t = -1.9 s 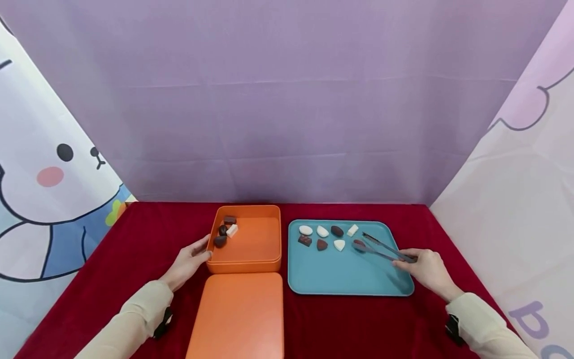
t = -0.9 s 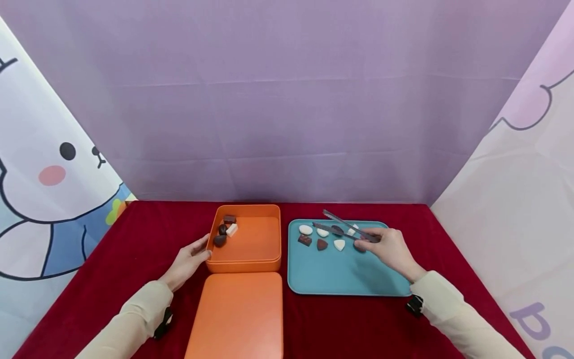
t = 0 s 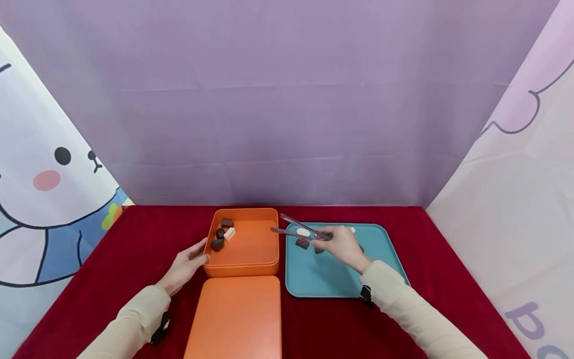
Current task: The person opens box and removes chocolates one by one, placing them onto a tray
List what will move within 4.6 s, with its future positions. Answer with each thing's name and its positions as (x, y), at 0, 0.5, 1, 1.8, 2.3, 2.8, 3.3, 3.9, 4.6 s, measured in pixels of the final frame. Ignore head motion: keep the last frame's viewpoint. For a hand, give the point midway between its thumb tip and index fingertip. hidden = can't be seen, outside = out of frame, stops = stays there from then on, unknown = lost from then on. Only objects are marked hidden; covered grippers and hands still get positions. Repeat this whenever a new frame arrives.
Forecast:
metal tongs: (301, 228) (279, 227) (265, 229) (253, 231) (250, 232) (249, 234) (247, 236) (247, 235) (252, 230)
right hand: (311, 239) (288, 235) (275, 237) (262, 238) (258, 238) (258, 239) (255, 239) (254, 241) (258, 236)

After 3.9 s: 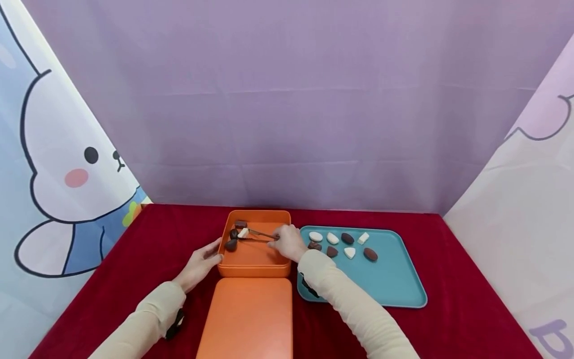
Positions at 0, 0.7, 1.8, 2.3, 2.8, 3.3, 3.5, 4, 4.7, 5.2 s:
metal tongs: (260, 236) (265, 231) (281, 231) (297, 231) (311, 231) (328, 244) (333, 250) (337, 260) (339, 264) (340, 264)
white rectangular chocolate: (243, 233) (247, 225) (259, 225) (274, 223) (284, 223) (302, 235) (306, 241) (312, 252) (314, 257) (316, 257)
right hand: (266, 242) (271, 237) (291, 237) (307, 239) (320, 239) (337, 252) (342, 258) (346, 267) (348, 272) (350, 272)

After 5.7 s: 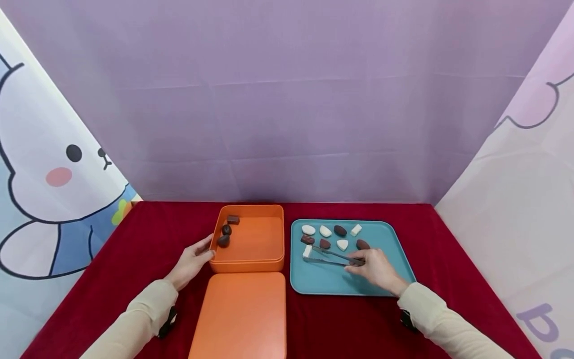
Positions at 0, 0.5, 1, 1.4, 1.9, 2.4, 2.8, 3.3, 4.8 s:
metal tongs: (333, 257) (339, 252) (330, 237) (310, 226) (283, 224) (265, 230) (252, 234) (247, 241) (244, 241)
right hand: (344, 265) (348, 259) (340, 248) (319, 237) (292, 232) (274, 236) (262, 239) (254, 244) (249, 244)

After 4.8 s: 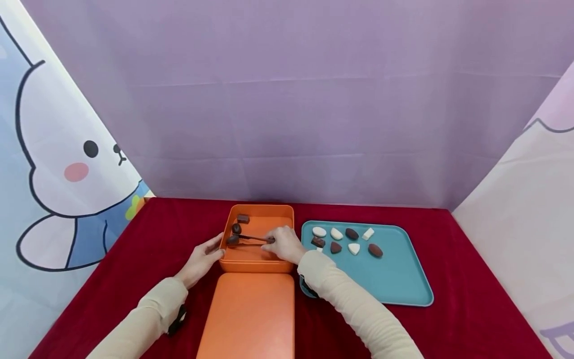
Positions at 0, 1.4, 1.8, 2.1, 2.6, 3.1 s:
metal tongs: (254, 241) (275, 231) (288, 233) (292, 234) (307, 232) (324, 234)
dark heart-shaped chocolate: (233, 240) (253, 228) (265, 229) (269, 229) (282, 227) (298, 228)
right hand: (259, 244) (283, 237) (295, 238) (300, 242) (315, 240) (331, 242)

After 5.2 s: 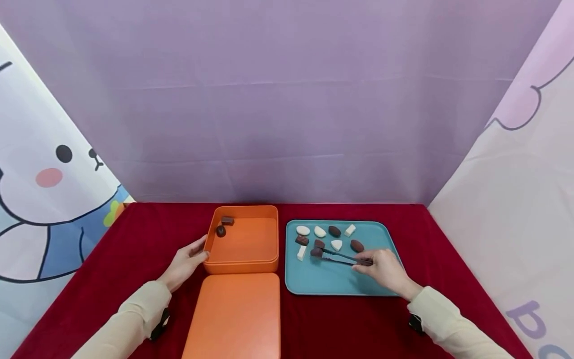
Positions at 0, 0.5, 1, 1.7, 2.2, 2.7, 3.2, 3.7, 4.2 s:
metal tongs: (343, 258) (343, 261) (343, 261) (343, 260) (339, 244) (310, 226) (281, 223) (262, 225) (246, 229)
right hand: (351, 265) (352, 268) (352, 269) (353, 267) (346, 252) (319, 234) (290, 230) (271, 232) (254, 234)

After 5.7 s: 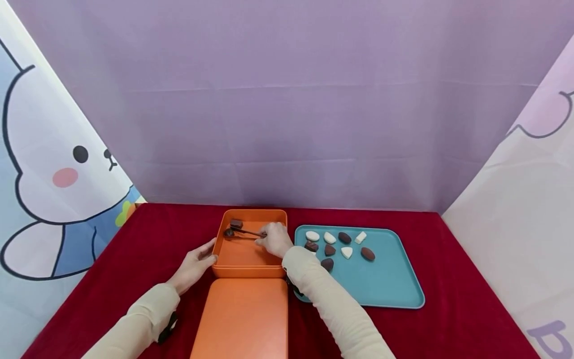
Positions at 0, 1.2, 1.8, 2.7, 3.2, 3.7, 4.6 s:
metal tongs: (247, 234) (258, 236) (271, 240) (308, 241) (325, 242) (342, 248) (373, 262)
dark round chocolate: (229, 233) (239, 234) (248, 239) (282, 235) (296, 236) (314, 241) (343, 253)
right hand: (253, 239) (267, 241) (281, 246) (318, 249) (334, 252) (353, 258) (383, 273)

